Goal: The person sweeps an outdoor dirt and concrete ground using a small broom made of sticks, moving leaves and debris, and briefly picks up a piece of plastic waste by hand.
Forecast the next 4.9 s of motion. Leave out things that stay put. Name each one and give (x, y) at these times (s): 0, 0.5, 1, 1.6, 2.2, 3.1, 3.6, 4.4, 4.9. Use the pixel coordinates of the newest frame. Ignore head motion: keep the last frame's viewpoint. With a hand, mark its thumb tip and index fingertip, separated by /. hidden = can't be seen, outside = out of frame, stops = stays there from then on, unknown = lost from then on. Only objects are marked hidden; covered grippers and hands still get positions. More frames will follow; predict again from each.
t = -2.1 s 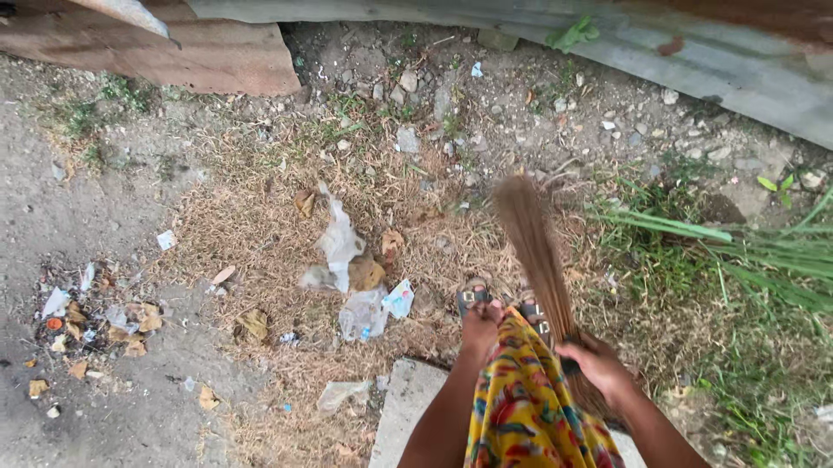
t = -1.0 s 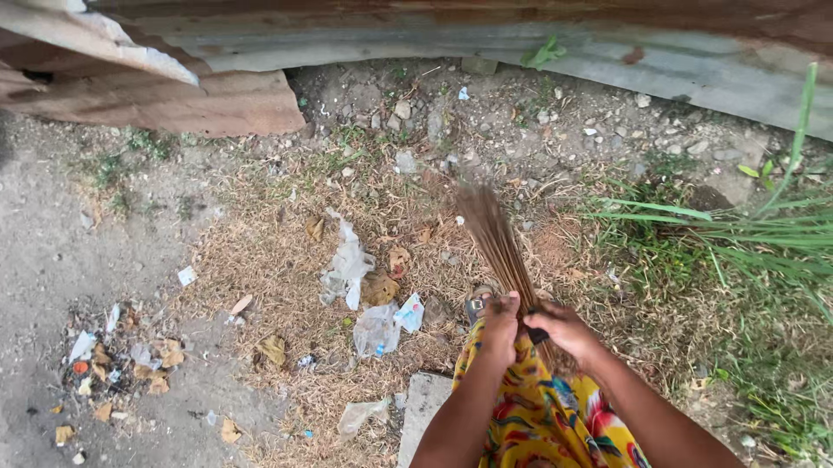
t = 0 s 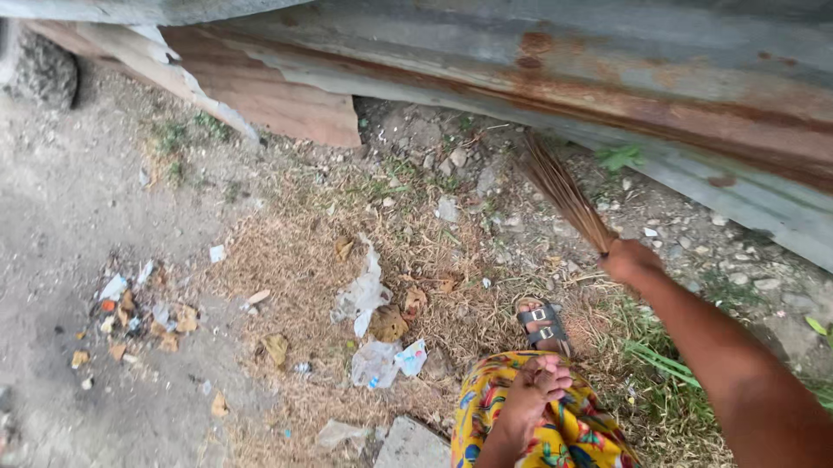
stick broom: (573, 202) (575, 191) (557, 241) (502, 269) (534, 306) (500, 259) (482, 273) (472, 254) (433, 325)
left hand: (552, 362)/(559, 359) (540, 343)/(549, 344) (525, 346)/(537, 347) (505, 353)/(521, 355) (487, 363)/(505, 363) (470, 372)/(487, 370) (436, 396)/(450, 394) (414, 427)/(432, 422) (424, 395)/(439, 389)
right hand: (597, 263)/(609, 253) (629, 253)/(631, 217) (606, 316)/(612, 300) (559, 338)/(564, 308) (627, 397)/(616, 336) (544, 318)/(548, 292) (514, 335)/(521, 311) (507, 305)/(514, 280) (487, 368)/(474, 340)

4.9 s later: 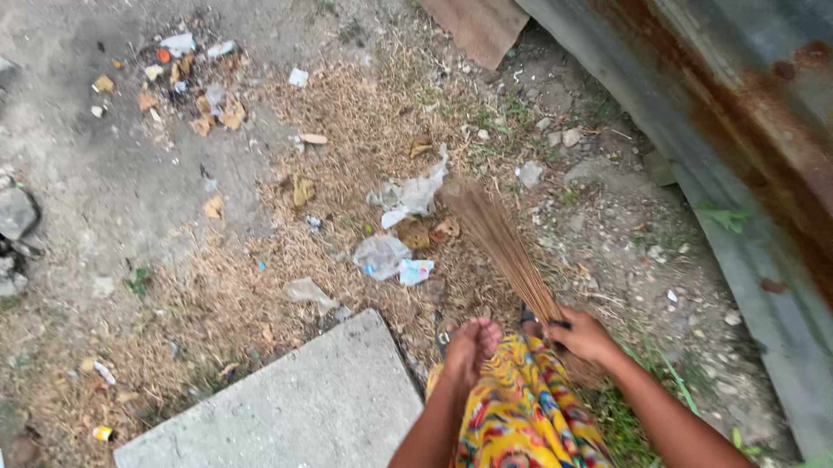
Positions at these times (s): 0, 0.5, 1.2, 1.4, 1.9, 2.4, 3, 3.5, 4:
stick broom: (515, 266) (522, 268) (443, 303) (437, 296) (421, 268) (464, 297) (425, 263) (436, 311) (411, 335)
round clear plastic bag: (380, 256) (380, 256) (380, 256) (380, 256) (380, 256) (380, 256) (353, 244) (340, 248) (340, 248)
white and blue printed wrapper: (415, 272) (415, 272) (415, 272) (415, 272) (415, 272) (415, 272) (356, 207) (355, 194) (355, 194)
left hand: (474, 320)/(490, 323) (502, 301)/(507, 309) (453, 301)/(473, 306) (445, 286)/(461, 291) (436, 257)/(442, 255) (479, 286)/(494, 285) (460, 321)/(470, 318) (472, 332)/(475, 339) (427, 328)/(427, 330)
right hand: (547, 331)/(547, 301) (539, 316)/(537, 314) (486, 340)/(484, 349) (468, 330)/(469, 338) (470, 275)/(480, 287) (503, 304)/(514, 307) (471, 294)/(478, 291) (493, 336)/(496, 330) (435, 336)/(441, 340)

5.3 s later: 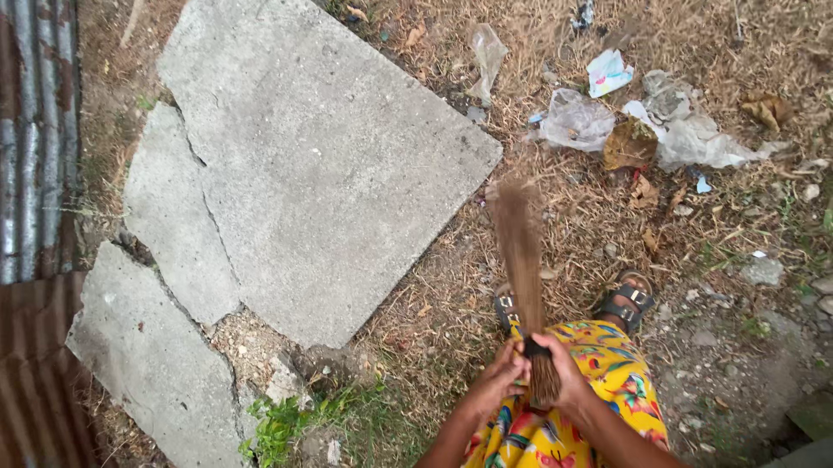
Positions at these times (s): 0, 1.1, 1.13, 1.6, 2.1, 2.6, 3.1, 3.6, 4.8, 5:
stick broom: (526, 286) (584, 276) (582, 282) (657, 293) (775, 330) (705, 351) (730, 250) (720, 188) (699, 228) (673, 240)
long white plastic bag: (695, 140) (695, 140) (695, 140) (695, 140) (695, 140) (695, 140) outside (716, 9) stops
round clear plastic bag: (575, 122) (678, 45) (690, 38) (682, 7) outside outside stops
white and blue printed wrapper: (608, 73) (608, 73) (608, 73) (608, 73) (608, 73) (608, 73) (649, 41) (627, 50) stops
large brown dry leaf: (630, 144) (630, 144) (630, 144) (703, 115) (726, 119) (726, 119) (747, 58) hidden (636, 84) (636, 84)
left hand: (523, 354)/(522, 335) (518, 387)/(525, 375) (516, 386)/(523, 374) (515, 381)/(520, 370) (630, 316)/(637, 312) (700, 370)/(698, 350) (708, 287)/(675, 264) (680, 254)/(664, 250) (709, 289)/(709, 301) (673, 283)/(678, 295)
right hand: (537, 334)/(523, 346) (603, 311)/(601, 319) (608, 307)/(604, 314) (676, 394)/(670, 377) (760, 367)/(745, 368) (683, 332)/(676, 334) (661, 274)/(650, 269) (666, 259)/(666, 251) (710, 298)/(699, 314) (681, 302)/(668, 310)

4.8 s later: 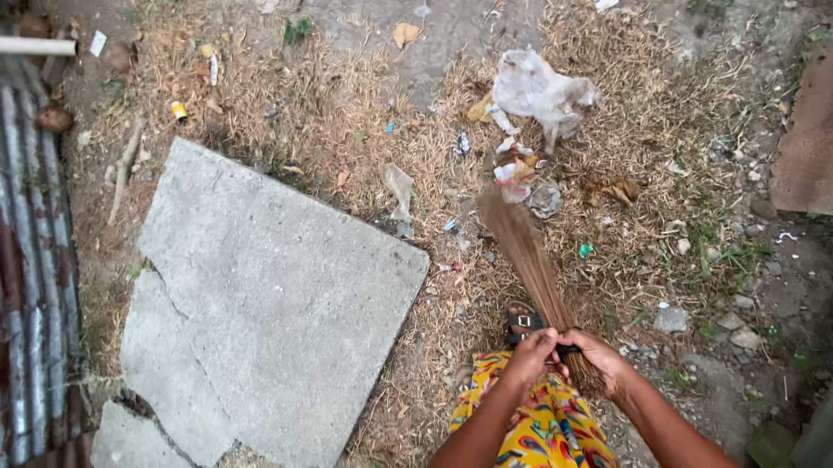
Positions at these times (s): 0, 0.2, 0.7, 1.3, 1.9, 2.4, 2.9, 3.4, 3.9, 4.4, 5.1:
stick broom: (536, 279) (523, 293) (453, 273) (378, 283) (410, 322) (441, 266) (433, 234) (434, 217) (405, 240) (378, 251) (390, 197)
narrow clear plastic scrap: (398, 189) (398, 189) (398, 189) (398, 189) (398, 189) (398, 189) (398, 189) (398, 189) (398, 189) (361, 173) (386, 85)
left hand: (553, 328)/(563, 336) (533, 327)/(542, 336) (461, 284)/(473, 293) (400, 286)/(406, 287) (440, 312)/(447, 315) (457, 292)/(453, 278) (438, 266)/(452, 265) (379, 289)/(381, 282) (408, 360)/(410, 350) (390, 372)/(390, 358) (377, 362)/(379, 347)
right hand: (559, 334)/(557, 350) (538, 343)/(534, 352) (462, 306)/(463, 314) (391, 323)/(396, 327) (417, 331)/(417, 342) (461, 328)/(466, 326) (456, 282)/(459, 287) (452, 281)/(452, 279) (415, 297)/(418, 303) (399, 285)/(399, 293) (397, 250)/(401, 245)

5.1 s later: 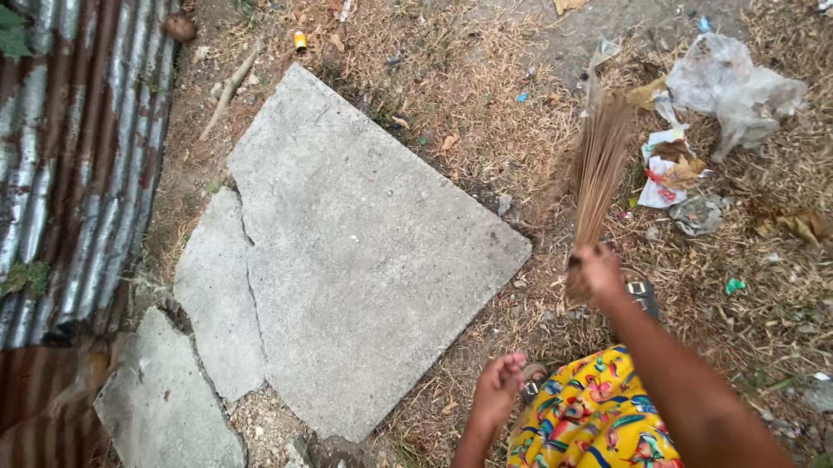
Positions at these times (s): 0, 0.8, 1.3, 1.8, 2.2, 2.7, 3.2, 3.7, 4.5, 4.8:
stick broom: (596, 189) (632, 247) (714, 287) (752, 399) (740, 299) (726, 315) (788, 315) (776, 360) (736, 334) (570, 273)
narrow clear plastic scrap: (599, 65) (600, 107) stops
large brown dry leaf: (682, 170) (682, 170) (765, 120) outside (782, 109) stops
left hand: (522, 376)/(525, 359) (657, 329)/(647, 313) (705, 389)/(699, 377) (722, 387)/(719, 395) (699, 355)/(700, 358) (676, 343)/(677, 343) (673, 360)/(672, 370) (667, 349)/(669, 359) (604, 362)/(609, 367) (571, 343)/(589, 347)
right hand: (577, 254)/(582, 249) (649, 270)/(640, 277) (745, 312)/(736, 320) (755, 407)/(745, 414) (724, 361)/(720, 357) (704, 346)/(692, 351) (752, 322)/(740, 325) (740, 361)/(733, 364) (743, 396)/(731, 403) (580, 309)/(582, 317)

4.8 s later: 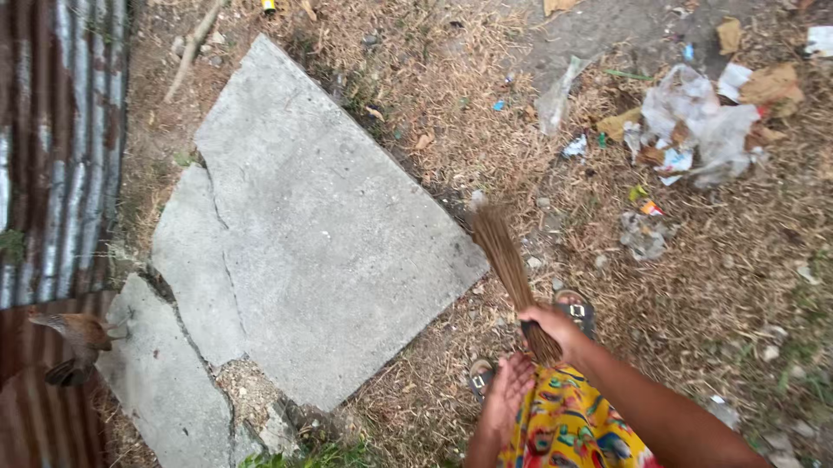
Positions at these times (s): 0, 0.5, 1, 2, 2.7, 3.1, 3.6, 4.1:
stick broom: (513, 276) (607, 193) (611, 170) (520, 249) (304, 169) (278, 108) (320, 95) (335, 89)
narrow clear plastic scrap: (557, 96) (557, 96) (558, 60) (558, 77) stops
left hand: (500, 354)/(522, 351) (512, 320)/(531, 318) (532, 296)/(551, 294) (492, 286)/(495, 281) (312, 190)/(325, 204) (288, 124)/(296, 130) (329, 110)/(338, 113) (321, 101)/(338, 107)
right hand: (519, 312)/(521, 318) (579, 255)/(584, 252) (578, 229)/(581, 228) (534, 273)/(525, 286) (324, 199)/(329, 209) (284, 134)/(294, 145) (312, 110)/(322, 119) (337, 111)/(340, 123)

